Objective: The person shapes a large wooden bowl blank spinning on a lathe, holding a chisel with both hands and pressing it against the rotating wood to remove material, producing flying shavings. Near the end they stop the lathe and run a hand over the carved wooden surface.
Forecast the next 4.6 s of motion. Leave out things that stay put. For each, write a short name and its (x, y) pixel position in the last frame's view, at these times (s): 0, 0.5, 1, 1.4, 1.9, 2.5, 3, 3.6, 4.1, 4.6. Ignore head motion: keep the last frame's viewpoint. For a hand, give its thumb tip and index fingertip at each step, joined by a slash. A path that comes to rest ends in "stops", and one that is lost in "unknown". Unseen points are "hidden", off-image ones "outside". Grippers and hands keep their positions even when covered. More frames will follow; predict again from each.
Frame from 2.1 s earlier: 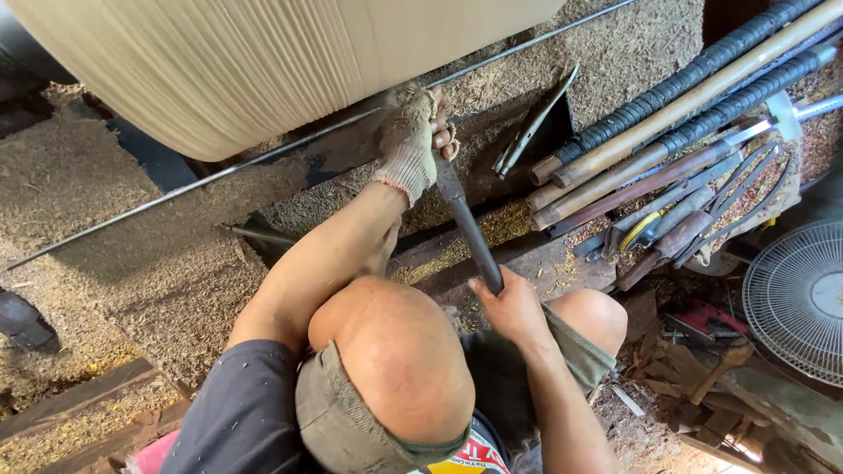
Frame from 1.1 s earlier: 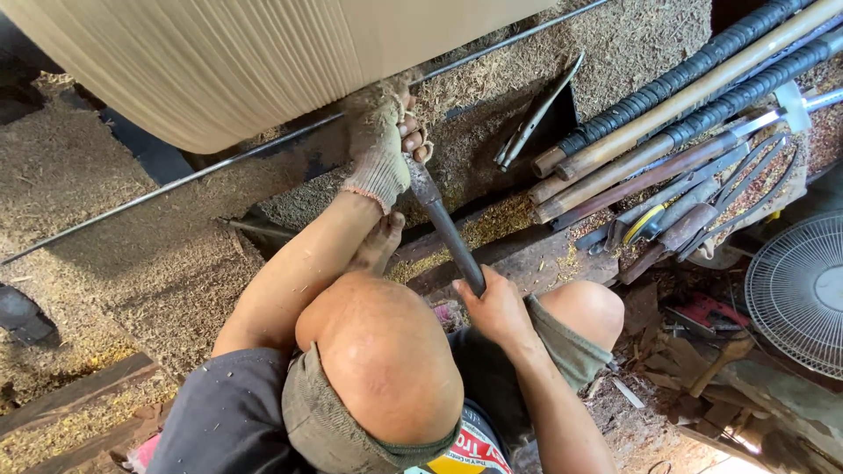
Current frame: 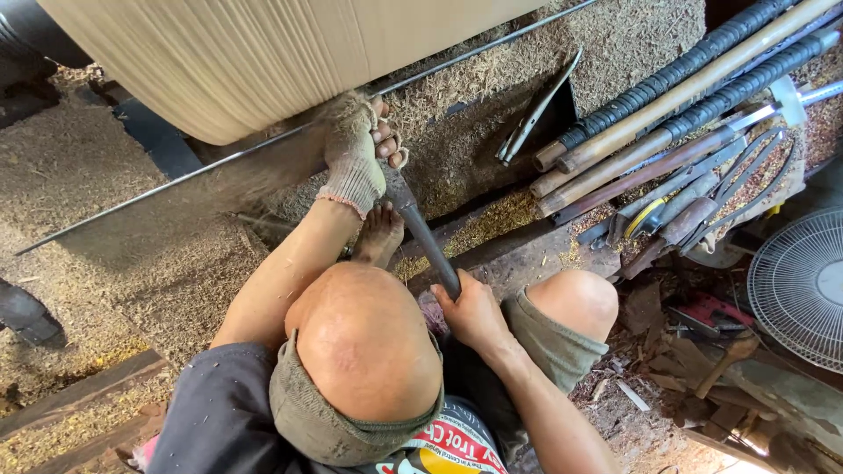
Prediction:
long dark metal turning chisel: (406, 203) (389, 205) (383, 206) (392, 204) (397, 200) (405, 196) (417, 191) (424, 190) (430, 187) (437, 185)
left hand: (376, 98)/(381, 112) (360, 102)/(367, 115) (351, 101)/(358, 113) (369, 98)/(375, 113) (372, 94)/(382, 106) (381, 89)/(389, 103) (391, 79)/(396, 95) (401, 79)/(408, 96) (408, 77)/(414, 93) (412, 75)/(420, 87)
right hand: (434, 287)/(449, 287) (418, 291)/(435, 294) (410, 291)/(426, 293) (414, 291)/(429, 295) (420, 284)/(436, 290) (430, 281)/(444, 286) (442, 277)/(458, 280) (449, 274)/(467, 279) (455, 273)/(472, 278) (460, 270)/(478, 272)

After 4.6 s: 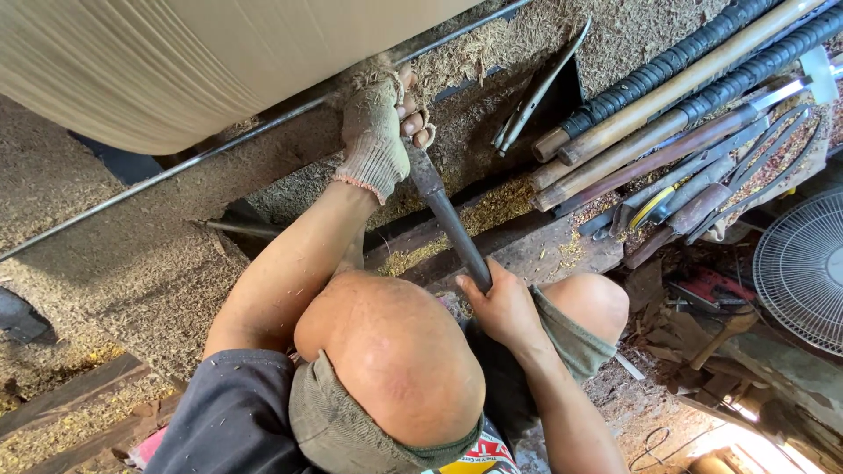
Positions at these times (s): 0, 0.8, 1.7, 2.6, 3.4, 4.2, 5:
long dark metal turning chisel: (433, 190) (442, 187) (462, 177) (483, 163) (452, 187) (442, 190) (424, 194)
left hand: (405, 70)/(414, 82) (405, 59)/(426, 79) (442, 56)/(447, 73) (465, 42)/(469, 58) (423, 78)/(434, 90) (407, 70)/(418, 81) (387, 76)/(397, 86)
right hand: (458, 278)/(477, 279) (465, 276)/(486, 280) (484, 269)/(503, 272) (497, 257)/(516, 260) (488, 281)/(485, 276) (466, 278)/(486, 281) (450, 281)/(464, 286)

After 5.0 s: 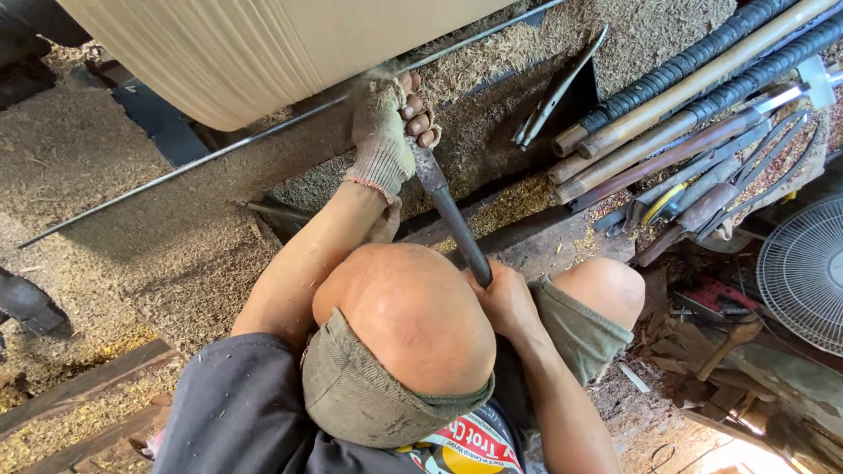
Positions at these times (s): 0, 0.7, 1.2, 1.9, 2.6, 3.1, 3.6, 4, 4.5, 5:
long dark metal turning chisel: (437, 188) (423, 192) (408, 197) (397, 205) (397, 202) (390, 201) (383, 208) (380, 211) (379, 214) (378, 218)
left hand: (404, 74)/(414, 84) (391, 80)/(401, 90) (377, 84)/(386, 93) (364, 98)/(376, 106) (364, 95)/(375, 101) (357, 98)/(372, 106) (356, 106)/(365, 114) (351, 101)/(363, 111) (348, 109)/(363, 119) (346, 106)/(355, 116)
right hand: (461, 274)/(475, 279) (446, 280)/(459, 284) (435, 288)/(446, 291) (427, 292)/(433, 293) (428, 286)/(435, 289) (424, 294)/(419, 289) (412, 299)/(414, 299) (405, 299)/(413, 292) (406, 294)/(408, 296) (402, 299)/(409, 300)

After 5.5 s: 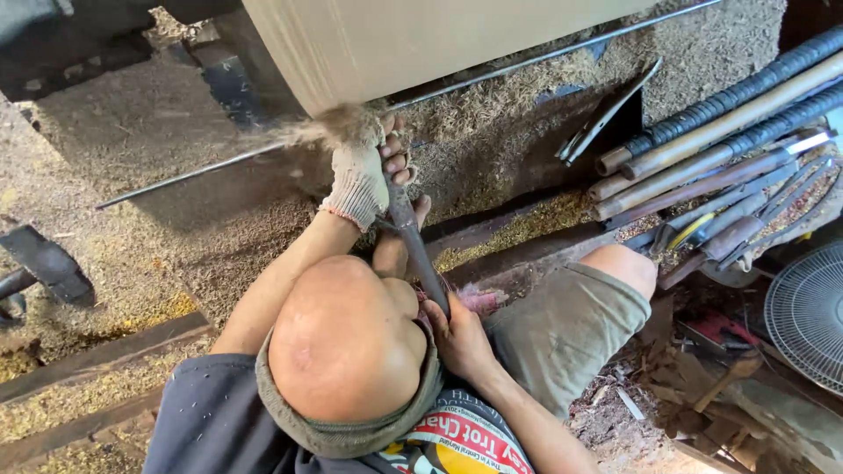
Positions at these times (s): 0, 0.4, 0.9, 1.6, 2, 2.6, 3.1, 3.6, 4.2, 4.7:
long dark metal turning chisel: (403, 216) (401, 216) (417, 215) (406, 214) (397, 222) (400, 219) (398, 218) (404, 215) (417, 213) (428, 212)
left hand: (391, 118)/(397, 128) (387, 116)/(395, 127) (397, 110)/(406, 121) (387, 94)/(394, 107) (374, 116)/(391, 124) (364, 117)/(388, 120) (377, 109)/(387, 123) (383, 104)/(391, 121) (394, 108)/(407, 121) (410, 103)/(420, 119)
right hand: (427, 303)/(430, 290) (425, 301)/(429, 295) (438, 296)/(445, 300) (427, 296)/(429, 307) (420, 306)/(423, 307) (421, 301)/(427, 304) (422, 299)/(428, 302) (428, 296)/(435, 297) (442, 297)/(448, 302) (450, 296)/(456, 303)

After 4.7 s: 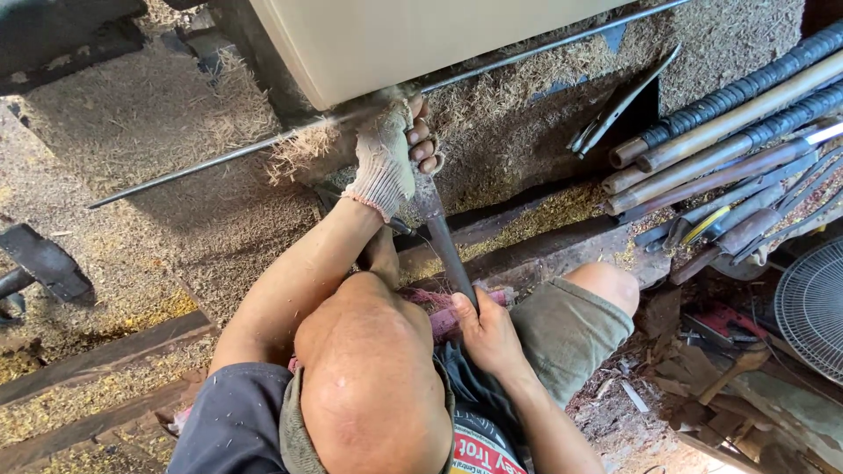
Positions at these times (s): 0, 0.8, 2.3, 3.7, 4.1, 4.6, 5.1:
long dark metal turning chisel: (432, 211) (447, 207) (391, 225) (403, 219) (414, 216) (422, 214) (434, 212)
left hand: (413, 98)/(423, 114) (435, 95)/(440, 115) (366, 121)/(366, 135) (380, 112)/(380, 127) (398, 109)/(402, 121) (405, 101)/(407, 118) (416, 98)/(422, 114)
right hand: (456, 296)/(461, 302) (470, 295)/(472, 308) (422, 312)/(420, 313) (432, 308)/(429, 300) (445, 306)/(443, 298) (452, 305)/(453, 309) (462, 304)/(462, 305)

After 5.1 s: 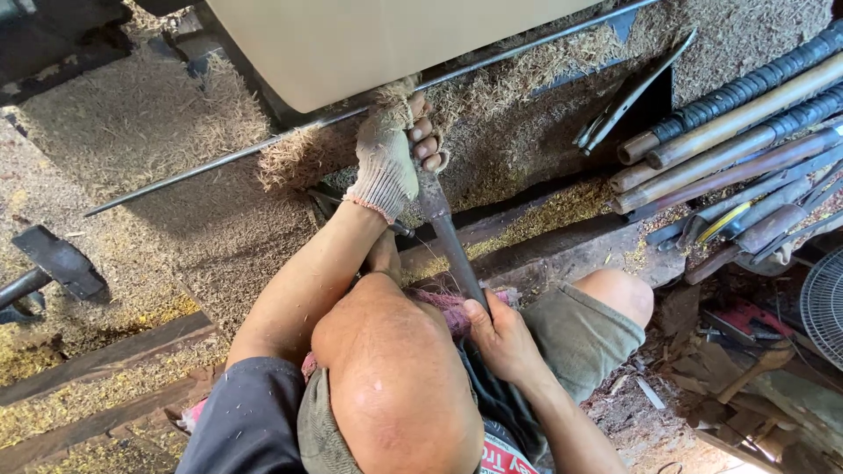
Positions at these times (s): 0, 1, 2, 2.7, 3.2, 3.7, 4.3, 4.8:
long dark metal turning chisel: (439, 211) (458, 201) (478, 196) (514, 180) (519, 181) (511, 185) (503, 185) (495, 187)
left hand: (419, 95)/(425, 112) (443, 84)/(446, 103) (458, 71)/(463, 93) (496, 56)/(504, 75) (500, 55)/(507, 76) (486, 65)/(496, 82) (476, 67)/(487, 80) (467, 69)/(476, 82)
right hand: (468, 303)/(468, 303) (486, 295)/(488, 304) (507, 287)/(510, 298) (535, 272)/(550, 280) (533, 268)/(553, 281) (531, 271)/(544, 277) (523, 271)/(537, 277) (517, 273)/(530, 275)

